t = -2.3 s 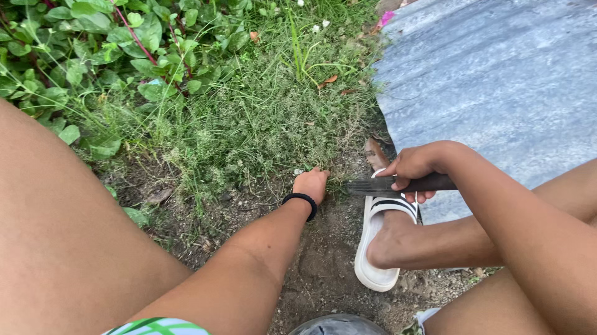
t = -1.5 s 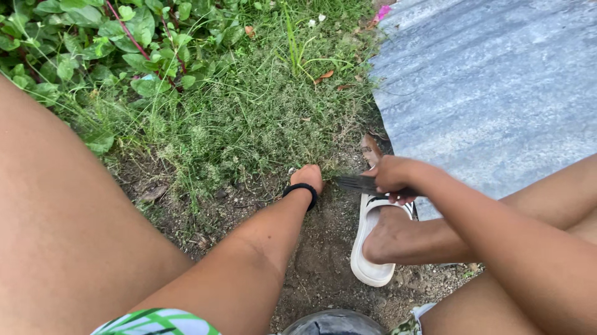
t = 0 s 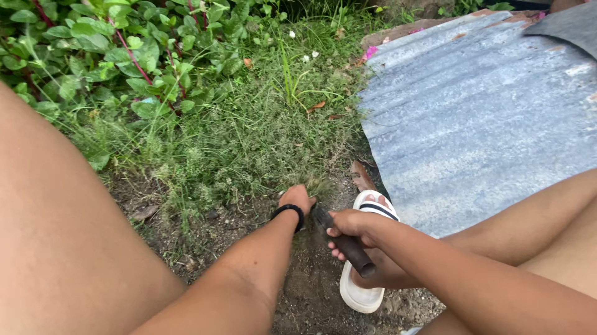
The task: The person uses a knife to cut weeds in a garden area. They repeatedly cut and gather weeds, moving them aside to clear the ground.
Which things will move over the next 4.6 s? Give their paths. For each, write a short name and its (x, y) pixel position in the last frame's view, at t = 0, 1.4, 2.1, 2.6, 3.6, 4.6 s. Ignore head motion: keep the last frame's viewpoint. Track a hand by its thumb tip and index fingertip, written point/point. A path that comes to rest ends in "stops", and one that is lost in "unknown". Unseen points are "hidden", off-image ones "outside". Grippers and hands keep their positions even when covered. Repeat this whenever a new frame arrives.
knife with dark tubular handle: (340, 236) (232, 197) (188, 217) (161, 217) (29, 314) outside
clump of wispy grass weeds: (304, 184) (167, 200) (156, 215) (124, 248) outside outside
left hand: (314, 199)/(303, 194) (180, 209)/(165, 214) (171, 227)/(164, 236) (142, 252)/(135, 266) outside outside
right hand: (330, 231)/(329, 211) (220, 187)/(220, 196) (176, 209)/(179, 215) (145, 212)/(150, 223) outside outside

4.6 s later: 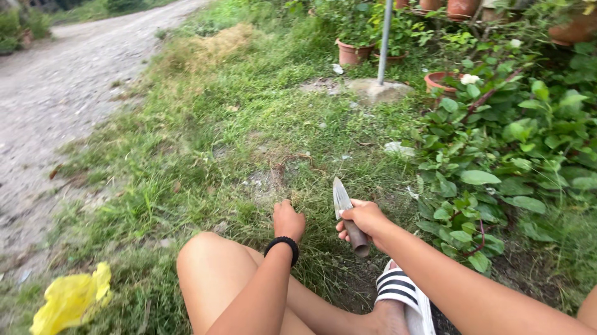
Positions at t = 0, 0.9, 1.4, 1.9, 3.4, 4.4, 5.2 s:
knife with dark tubular handle: (349, 218) (309, 222) (387, 215) (577, 295) outside outside outside
left hand: (299, 214)/(289, 203) (288, 238)/(252, 205) (381, 234)/(353, 195) outside/(525, 277) outside outside outside
right hand: (342, 213)/(338, 206) (302, 218)/(301, 208) (383, 208)/(382, 200) (574, 286)/(568, 275) outside outside outside

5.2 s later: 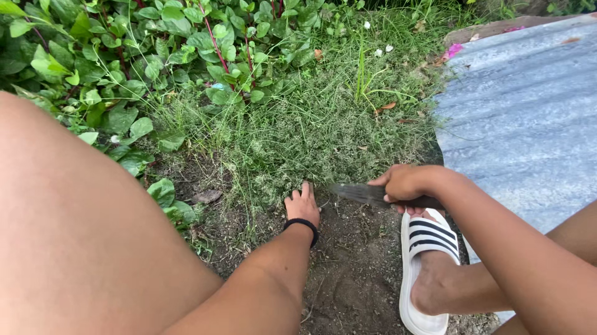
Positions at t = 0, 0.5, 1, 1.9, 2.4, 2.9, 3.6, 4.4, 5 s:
knife with dark tubular handle: (384, 195) (363, 216) (345, 224) (326, 241) (331, 223) (330, 188) (354, 183) (375, 194) (382, 200)
left hand: (314, 207)/(307, 183) (299, 199)/(298, 201) (305, 199)/(298, 202) (301, 199)/(294, 200) (296, 208)/(289, 208) (277, 160)/(277, 167) (296, 185)/(296, 185) (320, 213)/(320, 209) (317, 182)/(311, 182)
right hand: (390, 195)/(366, 183) (372, 219)/(347, 200) (360, 234)/(343, 207) (320, 232)/(318, 214) (322, 214)/(324, 212) (325, 189)/(313, 168) (346, 184)/(329, 164) (375, 198)/(354, 179) (389, 205)/(369, 185)

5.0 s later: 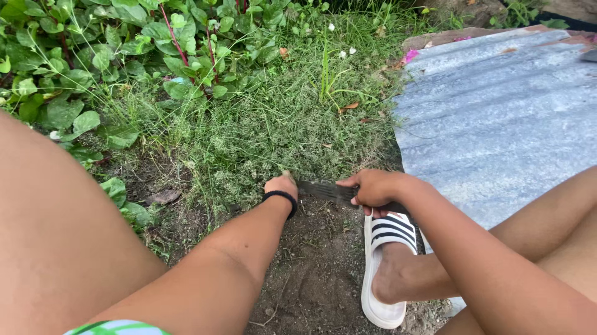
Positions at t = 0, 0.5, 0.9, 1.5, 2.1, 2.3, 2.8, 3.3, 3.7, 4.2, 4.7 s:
knife with dark tubular handle: (349, 196) (337, 201) (336, 193) (347, 191) (328, 199) (323, 204) (323, 214) (315, 213) (310, 200) (329, 186) (359, 183)
left hand: (289, 180)/(283, 181) (284, 184)/(278, 163) (275, 182)/(272, 167) (278, 191)/(276, 189) (282, 186)/(277, 173) (281, 181)/(280, 179) (277, 177)/(276, 177) (279, 177)/(274, 181) (277, 182)/(272, 186) (264, 188)/(264, 185) (291, 190)/(289, 188)
right hand: (355, 201)/(337, 182) (348, 209)/(327, 189) (337, 201)/(323, 180) (350, 196)/(330, 183) (334, 206)/(320, 190) (329, 212)/(314, 188) (319, 217)/(313, 192) (308, 211)/(303, 191) (299, 195)/(295, 189) (319, 182)/(311, 177) (363, 187)/(342, 175)

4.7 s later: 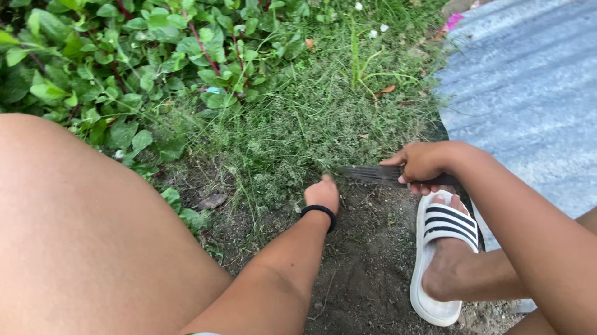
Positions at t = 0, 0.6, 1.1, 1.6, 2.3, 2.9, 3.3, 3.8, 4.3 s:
knife with dark tubular handle: (399, 176) (383, 195) (366, 211) (359, 215) (342, 200) (372, 175) (398, 156) (400, 184) (395, 187)
small bunch of green weeds: hidden hidden hidden hidden (292, 169) (287, 167) (320, 162) (331, 180) (331, 180)
left hand: (329, 187)/(326, 185) (319, 190)/(318, 190) (321, 192)/(320, 191) (326, 191)/(323, 190) (279, 168)/(281, 161) (282, 153)/(277, 159) (321, 164)/(326, 166) (340, 193)/(328, 179) (336, 185)/(334, 185)
right hand: (405, 181)/(380, 169) (394, 198)/(365, 185) (368, 221)/(353, 191) (355, 216)/(347, 187) (336, 199)/(333, 184) (362, 177)/(347, 162) (392, 160)/(374, 139) (404, 188)/(377, 174) (401, 195)/(375, 182)

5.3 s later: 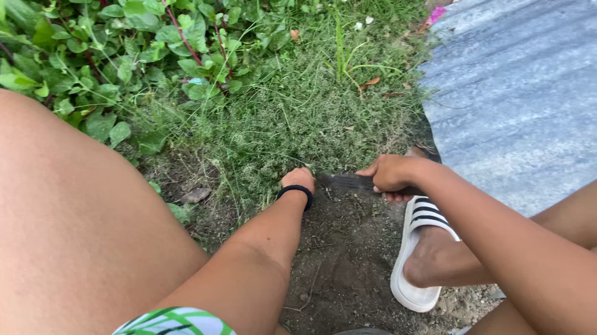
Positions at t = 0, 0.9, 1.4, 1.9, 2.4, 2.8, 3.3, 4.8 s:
knife with dark tubular handle: (373, 184) (356, 214) (354, 206) (358, 184) (347, 189) (334, 202) (315, 216) (359, 156)
small bunch of green weeds: (308, 171) (303, 171) (279, 153) hidden hidden hidden hidden hidden
left hand: (313, 179)/(304, 179) (310, 176)/(306, 175) (282, 151)/(278, 153) (301, 200)/(287, 178) (280, 174)/(279, 176) (277, 182)/(280, 179) (279, 177)/(280, 171) (294, 174)/(284, 160)
right hand: (378, 185)/(355, 178) (350, 209)/(338, 191) (347, 205)/(337, 185) (357, 186)/(335, 176) (345, 187)/(324, 183) (336, 205)/(332, 198) (310, 211)/(302, 198) (357, 158)/(336, 147)

